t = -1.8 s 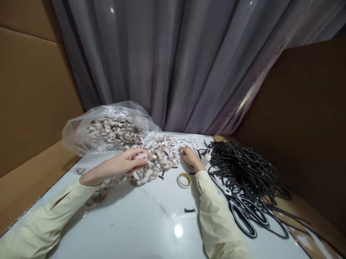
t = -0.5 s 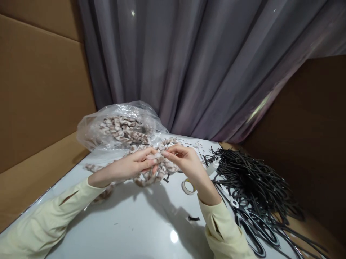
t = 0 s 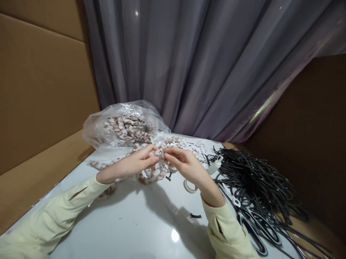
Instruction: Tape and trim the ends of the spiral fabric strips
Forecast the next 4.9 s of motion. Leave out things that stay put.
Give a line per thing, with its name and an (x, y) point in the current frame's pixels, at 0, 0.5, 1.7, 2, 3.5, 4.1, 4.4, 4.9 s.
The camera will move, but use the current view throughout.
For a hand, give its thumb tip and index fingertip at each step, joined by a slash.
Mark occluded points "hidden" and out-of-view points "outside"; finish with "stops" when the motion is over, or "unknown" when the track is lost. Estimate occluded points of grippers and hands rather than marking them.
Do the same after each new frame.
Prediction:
white and brown spiral fabric strip: (152, 173) (153, 174) (149, 179) (148, 179) (151, 173) (151, 173) (149, 175) (148, 177)
left hand: (162, 155)/(162, 156) (163, 161)/(159, 166) (167, 173)/(161, 176) (166, 171)/(161, 174) (161, 160)/(162, 166) (161, 160)/(162, 167) (164, 163)/(165, 176) (160, 169)/(159, 177)
right hand: (164, 155)/(160, 156) (167, 160)/(160, 161) (167, 168)/(164, 170) (169, 169)/(165, 169) (167, 168)/(158, 169) (163, 162)/(164, 159) (160, 164)/(165, 160) (162, 175)/(164, 155)

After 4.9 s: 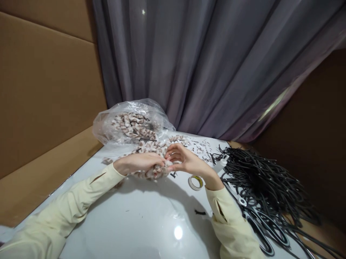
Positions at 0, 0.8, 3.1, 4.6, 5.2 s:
white tape roll with yellow core: (196, 183) (196, 183) hidden (153, 172) (151, 178)
white and brown spiral fabric strip: (154, 172) (154, 173) (146, 178) (141, 173) (142, 175)
left hand: (166, 165)/(164, 173) (163, 170)/(171, 168) (168, 177)/(166, 186) (163, 145)/(158, 155) (165, 150)/(163, 160)
right hand: (167, 171)/(170, 152) (166, 173)/(165, 171) unknown

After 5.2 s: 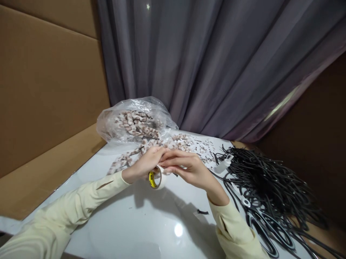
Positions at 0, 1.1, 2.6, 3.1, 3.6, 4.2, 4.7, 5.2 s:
white and brown spiral fabric strip: (146, 174) (145, 177) (143, 176) (142, 176) (143, 176) (142, 176) (140, 180) (140, 181)
left hand: (169, 149)/(167, 159) (168, 151)/(165, 160) (170, 153)/(164, 159) (170, 154)/(165, 161) (168, 153)/(163, 161) (168, 155)/(165, 162) (171, 161)/(164, 165) (171, 166)/(164, 166)
right hand: (165, 171)/(158, 168) (164, 172)/(157, 168) (167, 165)/(162, 171) (181, 169)/(165, 167) (176, 174)/(169, 178) (172, 173)/(168, 180) (168, 167)/(165, 171) (162, 167)/(157, 165)

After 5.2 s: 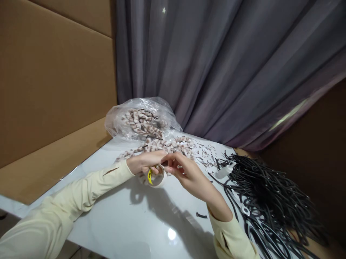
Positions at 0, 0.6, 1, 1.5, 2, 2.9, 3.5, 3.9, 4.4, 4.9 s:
white tape roll with yellow core: (157, 176) (166, 170) (157, 180) (154, 196) (184, 206) (178, 152) (183, 156) (181, 156) (179, 156) (178, 156)
white and brown spiral fabric strip: (144, 178) (148, 177) (142, 179) (143, 183) (152, 172) (158, 171) (158, 171) (158, 172) (157, 173) (156, 173)
left hand: (174, 166)/(168, 165) (177, 158)/(172, 162) (180, 170)/(177, 180) (179, 192)/(168, 193) (179, 167)/(169, 174) (175, 163)/(167, 171) (177, 164)/(173, 175) (179, 164)/(176, 162) (176, 174)/(176, 170) (180, 173)/(179, 173)
right hand: (167, 166)/(162, 163) (185, 160)/(179, 165) (191, 163)/(187, 165) (184, 198)/(182, 203) (200, 195)/(192, 183) (177, 161)/(184, 140) (179, 159)/(181, 146) (180, 161)/(180, 146) (179, 162)/(176, 148) (179, 169)/(178, 150)

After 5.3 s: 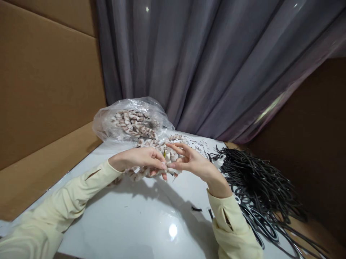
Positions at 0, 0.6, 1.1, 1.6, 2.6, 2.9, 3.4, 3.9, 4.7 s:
white tape roll with yellow core: (168, 155) (166, 156) (182, 168) (160, 185) (160, 174) (161, 175) (164, 175) (162, 173) (163, 169)
left hand: (168, 169)/(166, 175) (167, 169)/(162, 168) (163, 152)/(157, 153) (167, 158)/(163, 162) (168, 160)/(164, 167) (167, 161)/(163, 166) (170, 160)/(164, 167) (168, 158)/(163, 164) (166, 155)/(160, 160)
right hand: (171, 166)/(171, 148) (172, 168)/(170, 148) (186, 152)/(185, 155) (169, 166)/(170, 168) (170, 159)/(169, 159) (170, 159)/(169, 156) (171, 159)/(169, 156) (169, 154)/(174, 147) (173, 152)/(164, 154)

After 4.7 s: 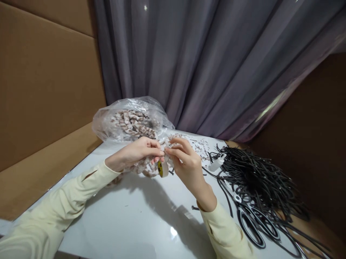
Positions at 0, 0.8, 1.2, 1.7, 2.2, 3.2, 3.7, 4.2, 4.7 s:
white tape roll with yellow core: (163, 168) (169, 175) (169, 177) (168, 174) (166, 172) (175, 169) (177, 155) (192, 148) (195, 155)
white and brown spiral fabric strip: (148, 168) (151, 170) (153, 172) (153, 171) (152, 171) (153, 172) (155, 176) (159, 167) (159, 165)
left hand: (166, 154)/(159, 159) (170, 162)/(166, 162) (173, 160)/(169, 159) (175, 157)/(171, 160) (172, 156)/(170, 160) (173, 160)/(171, 165) (176, 165)/(171, 172) (173, 166)/(171, 173) (170, 162)/(170, 166)
right hand: (172, 151)/(163, 153) (172, 158)/(168, 166) (175, 160)/(173, 165) (176, 159)/(171, 162) (173, 158)/(171, 162) (165, 160)/(164, 161) (173, 150)/(171, 149) (190, 140)/(183, 145) (197, 146)/(183, 150)

